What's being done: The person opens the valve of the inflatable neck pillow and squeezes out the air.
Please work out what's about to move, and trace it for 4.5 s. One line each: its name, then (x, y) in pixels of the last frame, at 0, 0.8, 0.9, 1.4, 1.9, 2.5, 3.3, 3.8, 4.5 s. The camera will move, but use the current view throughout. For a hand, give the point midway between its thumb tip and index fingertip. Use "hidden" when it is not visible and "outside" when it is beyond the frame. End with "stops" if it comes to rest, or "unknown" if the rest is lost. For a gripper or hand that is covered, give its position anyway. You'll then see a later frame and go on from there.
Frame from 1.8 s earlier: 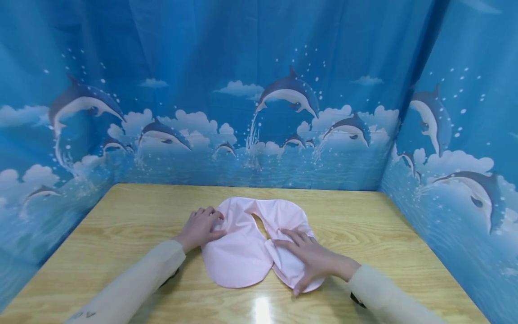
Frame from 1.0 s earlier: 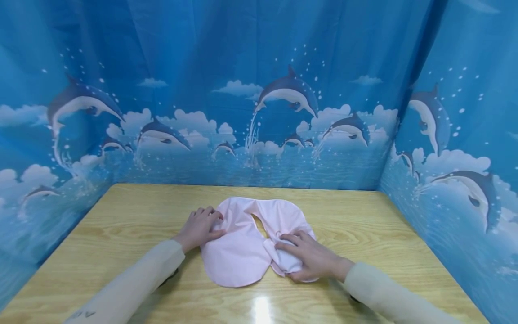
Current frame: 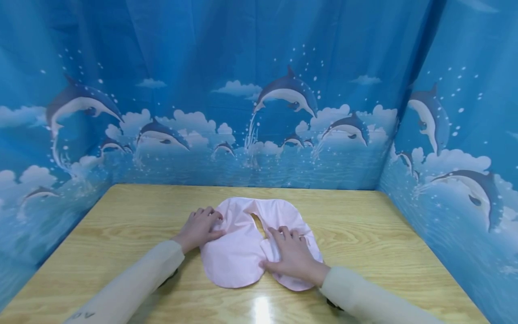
right hand: (263, 245) (268, 244) (268, 242) (277, 229) (267, 241) (264, 247) (265, 243) (268, 246) (271, 248)

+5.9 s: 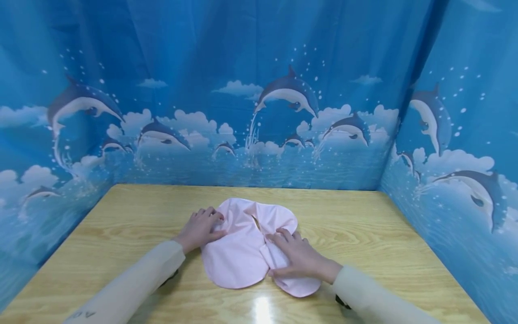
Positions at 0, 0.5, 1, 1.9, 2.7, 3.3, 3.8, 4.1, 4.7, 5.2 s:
right hand: (267, 255) (276, 269) (274, 264) (263, 241) (258, 243) (259, 245) (260, 242) (260, 238) (259, 240) (259, 244)

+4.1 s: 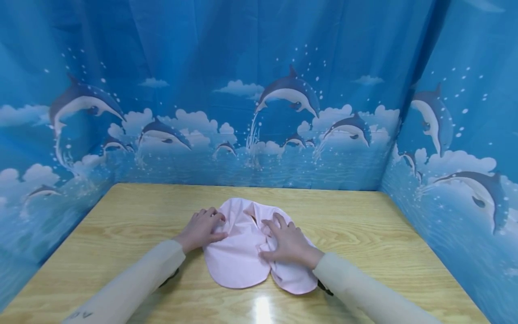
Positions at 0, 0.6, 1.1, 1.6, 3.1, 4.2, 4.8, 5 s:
right hand: (260, 237) (260, 240) (259, 244) (256, 242) (253, 253) (264, 236) (260, 244) (258, 245)

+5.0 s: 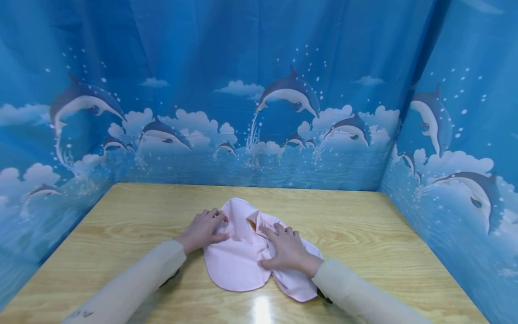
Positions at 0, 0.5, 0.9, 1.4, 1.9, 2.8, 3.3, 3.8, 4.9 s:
right hand: (258, 245) (259, 248) (259, 249) (261, 245) (274, 259) (280, 273) (271, 268) (259, 269) (254, 261)

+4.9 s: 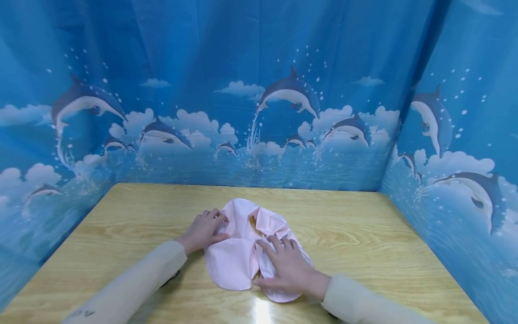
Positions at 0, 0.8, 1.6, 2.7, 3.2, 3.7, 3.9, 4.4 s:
right hand: (254, 261) (243, 260) (252, 260) (251, 260) (249, 251) (246, 240) (247, 242) (248, 245)

